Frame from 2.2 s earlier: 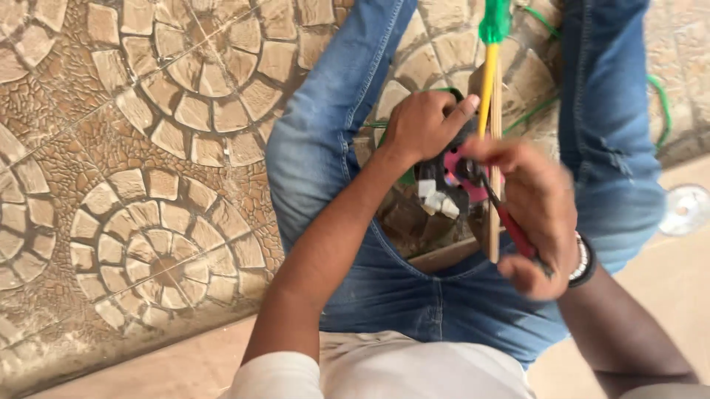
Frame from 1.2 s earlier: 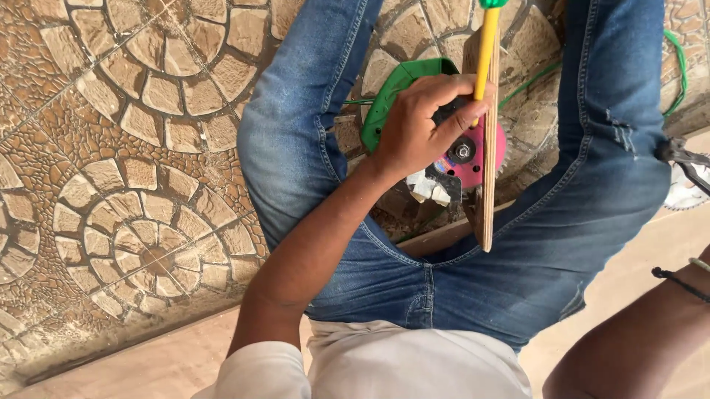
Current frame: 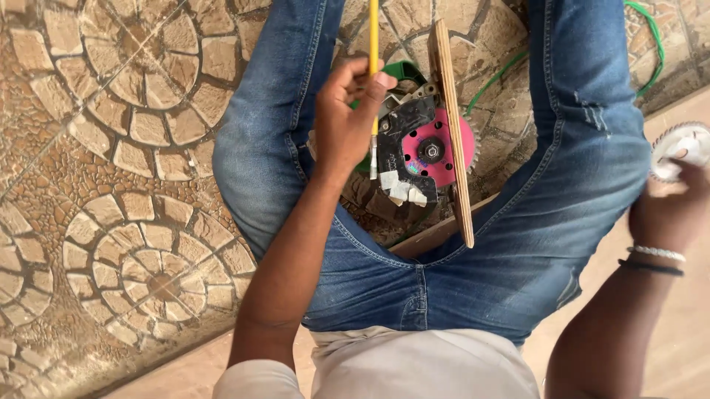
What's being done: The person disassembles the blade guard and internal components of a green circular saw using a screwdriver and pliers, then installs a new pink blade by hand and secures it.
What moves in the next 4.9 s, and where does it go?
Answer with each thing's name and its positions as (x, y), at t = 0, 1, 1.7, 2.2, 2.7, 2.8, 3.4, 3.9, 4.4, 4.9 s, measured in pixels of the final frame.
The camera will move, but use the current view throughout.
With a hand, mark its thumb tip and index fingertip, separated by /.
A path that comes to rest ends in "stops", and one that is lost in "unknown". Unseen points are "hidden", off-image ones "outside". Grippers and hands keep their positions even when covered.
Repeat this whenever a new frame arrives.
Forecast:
yellow screwdriver with green handle: (374, 50) (414, 49) (408, 49) (408, 48) (413, 49) (416, 48) (369, 59) (208, 117) hidden hidden
left hand: (386, 76)/(384, 66) (418, 93)/(411, 75) (414, 90)/(409, 76) (413, 90)/(408, 77) (416, 94)/(408, 73) (417, 96)/(408, 73) (386, 76)/(385, 61) (221, 168)/(227, 155) (258, 225)/(259, 215) (226, 173)/(231, 173)
right hand: (641, 170)/(653, 164) (474, 144)/(474, 155) (472, 149)/(474, 164) (473, 148)/(477, 162) (486, 130)/(482, 129) (490, 124)/(486, 124) (505, 112)/(502, 111) (502, 111)/(496, 109) (498, 113)/(491, 112) (505, 116)/(498, 117)

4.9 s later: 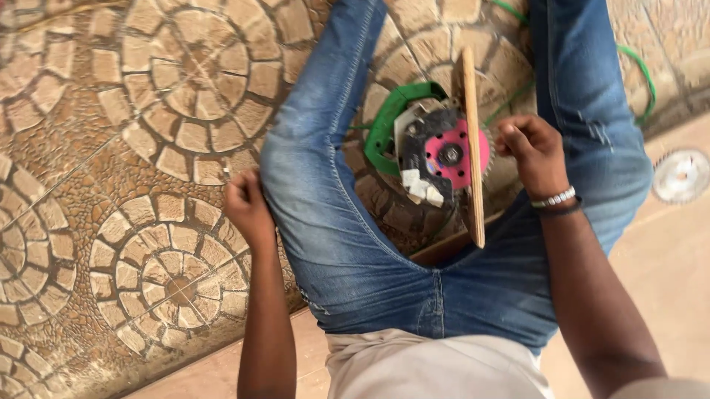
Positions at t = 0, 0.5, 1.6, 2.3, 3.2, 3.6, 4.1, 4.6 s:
green circular saw with pink blade and wooden base: (435, 147) (431, 157) (460, 137) (431, 155) (461, 160) (469, 161) (465, 163) (463, 163)
left hand: (256, 174)/(259, 176) (406, 95)/(392, 89) (407, 151)/(404, 147) (421, 196)/(410, 189) (428, 187)/(419, 180) (429, 181)/(422, 171) (425, 185)/(419, 177) (426, 187)/(420, 180)
right hand: (508, 128)/(502, 130) (486, 266)/(479, 209) (579, 143)/(565, 142) (562, 102)/(530, 83) (611, 115)/(576, 92) (565, 120)/(584, 98) (556, 113)/(582, 89) (554, 113)/(577, 87)

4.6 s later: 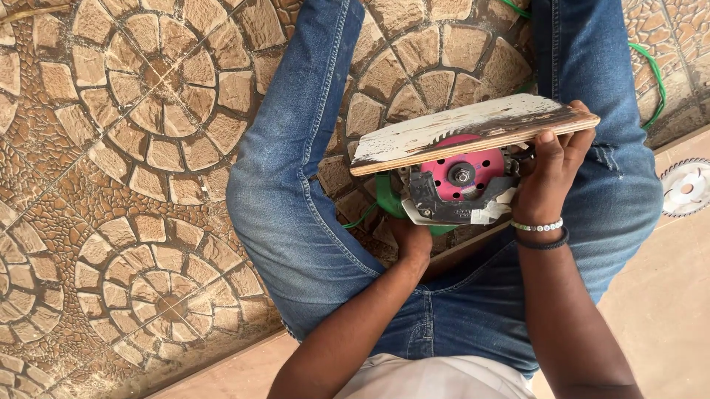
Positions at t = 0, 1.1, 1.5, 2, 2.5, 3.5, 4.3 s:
green circular saw with pink blade and wooden base: (455, 175) (458, 172) (456, 168) (458, 167) (462, 165) (462, 174) (466, 163)
left hand: (417, 197)/(411, 189) (411, 190)/(412, 184) (412, 187)/(410, 180) (415, 186)/(412, 180) (421, 184)/(412, 178) (401, 171)/(404, 164) (390, 181)/(365, 155)
right hand: (548, 133)/(576, 101) (593, 144)/(580, 126) (590, 147)/(576, 125) (585, 152)/(579, 122) (556, 160)/(531, 132) (557, 173)/(525, 153) (551, 156)/(540, 142)

